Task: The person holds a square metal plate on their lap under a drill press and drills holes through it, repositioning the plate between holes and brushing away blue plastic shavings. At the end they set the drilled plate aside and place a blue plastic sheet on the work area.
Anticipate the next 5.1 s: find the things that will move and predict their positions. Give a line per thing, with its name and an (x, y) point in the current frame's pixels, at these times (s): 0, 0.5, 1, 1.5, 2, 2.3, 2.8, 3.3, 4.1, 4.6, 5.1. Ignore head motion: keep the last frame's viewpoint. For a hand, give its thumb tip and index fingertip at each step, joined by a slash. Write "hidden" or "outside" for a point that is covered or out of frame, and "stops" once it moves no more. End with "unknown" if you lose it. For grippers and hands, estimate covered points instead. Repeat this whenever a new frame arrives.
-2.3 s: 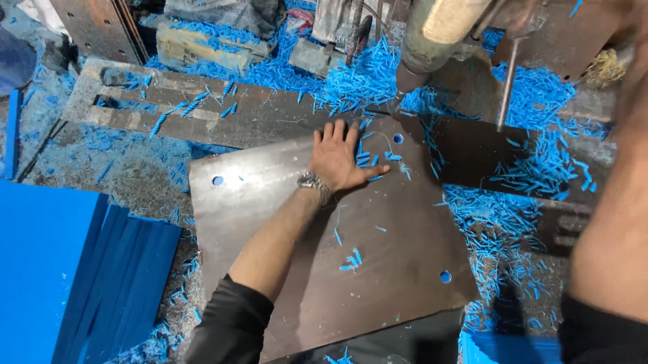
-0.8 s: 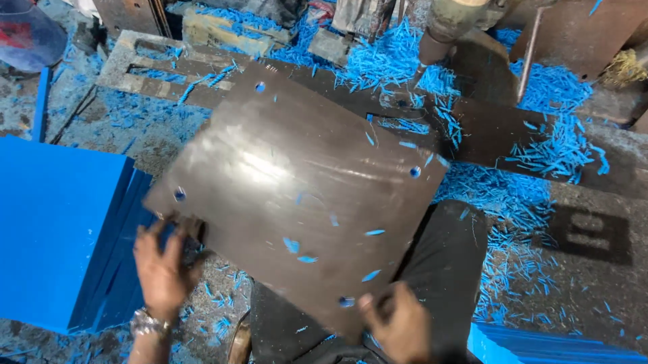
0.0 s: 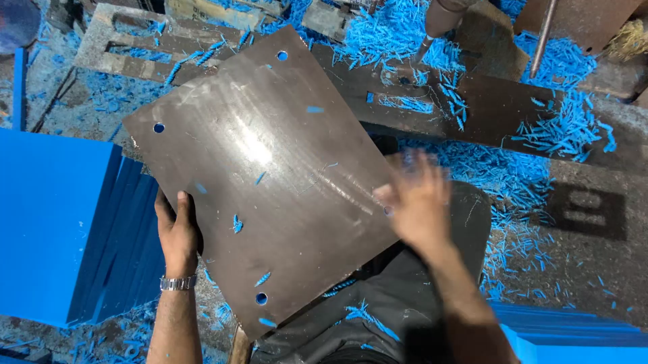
brown metal plate with four corner holes: (265, 180) (269, 182) (291, 209) (340, 205) (357, 188) (358, 188) (356, 191) (356, 191) (366, 196) (361, 190) (363, 191)
drill press feed handle: (543, 38) (543, 38) (543, 38) (543, 38) (543, 38) (543, 38) (543, 38) (543, 38) (543, 38) (543, 38) (559, 41)
left hand: (182, 190)/(165, 186) (168, 174)/(162, 181) (196, 187)/(192, 186) (249, 167)/(245, 162) (270, 145)/(260, 145) (271, 142)/(260, 143) (270, 145)/(261, 146) (270, 145)/(260, 145) (309, 140)/(278, 124) (401, 103)/(377, 53) (405, 103)/(379, 54)
right hand: (377, 194)/(389, 168) (390, 253)/(387, 210) (403, 302)/(399, 260) (435, 313)/(441, 275) (442, 293)/(456, 263) (446, 293)/(454, 260) (447, 298)/(455, 262) (450, 298)/(455, 264) (517, 246)/(542, 206) unknown

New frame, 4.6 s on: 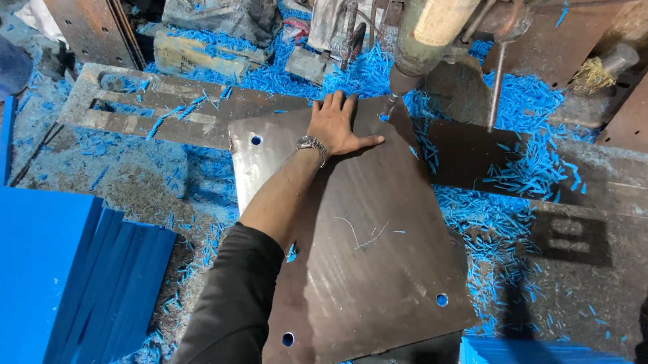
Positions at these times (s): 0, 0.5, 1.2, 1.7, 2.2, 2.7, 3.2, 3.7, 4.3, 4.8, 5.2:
drill press feed handle: (497, 84) (513, 90) (537, 99) (528, 99) (526, 102) (521, 101) (515, 101) (511, 102) (508, 103) (503, 106) (505, 100)

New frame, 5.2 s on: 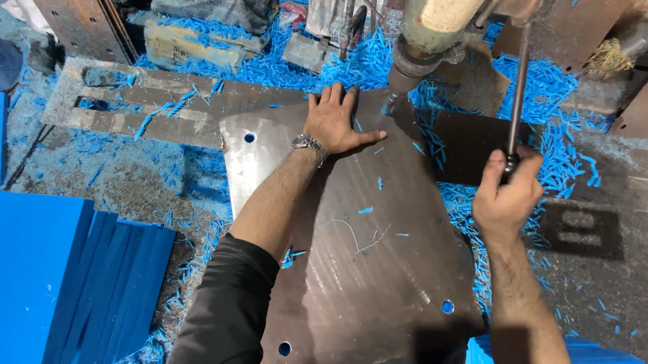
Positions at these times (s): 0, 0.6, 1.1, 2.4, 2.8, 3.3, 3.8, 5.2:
drill press feed handle: (519, 93) (511, 95) (506, 94) (495, 86) (492, 77) (494, 75) (490, 68) (496, 55)
right hand: (498, 156)/(506, 153) (486, 151)/(500, 148) (479, 146)/(492, 144) (461, 125)/(481, 123) (458, 111)/(479, 108) (457, 107)/(476, 106) (458, 96)/(481, 92) (467, 76)/(495, 58)

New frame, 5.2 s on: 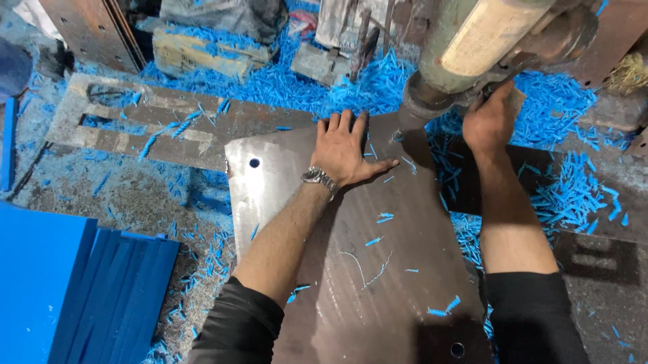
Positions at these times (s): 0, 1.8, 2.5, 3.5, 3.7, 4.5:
brown metal plate with four corner holes: (351, 258) (347, 253) (350, 270) (347, 271) (342, 280) (365, 329)
drill press feed handle: (511, 73) (506, 64) (542, 132) (540, 146) stops
left hand: (391, 163)/(363, 112) (391, 166)/(360, 115) (376, 150)/(358, 120) (268, 149)/(255, 140) (248, 167)/(233, 159) (224, 357)/outside
right hand: (480, 96)/(511, 78) (474, 84)/(486, 76) outside outside/(422, 363) outside/(437, 361) (500, 318)/(508, 318)

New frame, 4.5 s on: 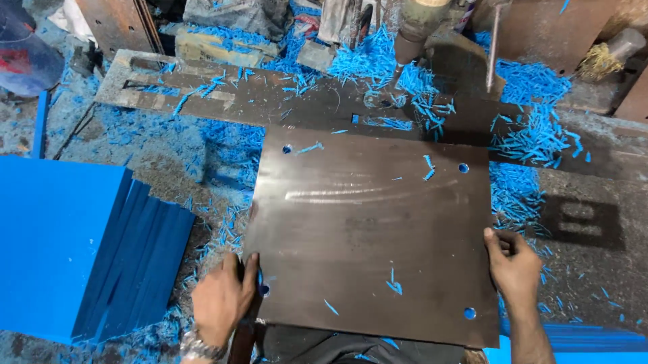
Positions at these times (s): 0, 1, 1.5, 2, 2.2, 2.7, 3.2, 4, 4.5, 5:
brown metal plate with four corner holes: (373, 233) (396, 240) (618, 267) outside outside (587, 226) (573, 212) outside stops
blue plastic sheet with four corner holes: hidden hidden (360, 242) (360, 242) (360, 242) (342, 246) (342, 250) (371, 247) (407, 291) outside
left hand: (253, 259)/(234, 275) (243, 223)/(240, 231) (505, 211)/(489, 224) (461, 234)/(458, 220) (351, 205)/(349, 192) (249, 220)/(240, 220) (257, 227)/(242, 219) (261, 232)/(238, 226) (365, 214)/(362, 213) (574, 343)/(548, 319)

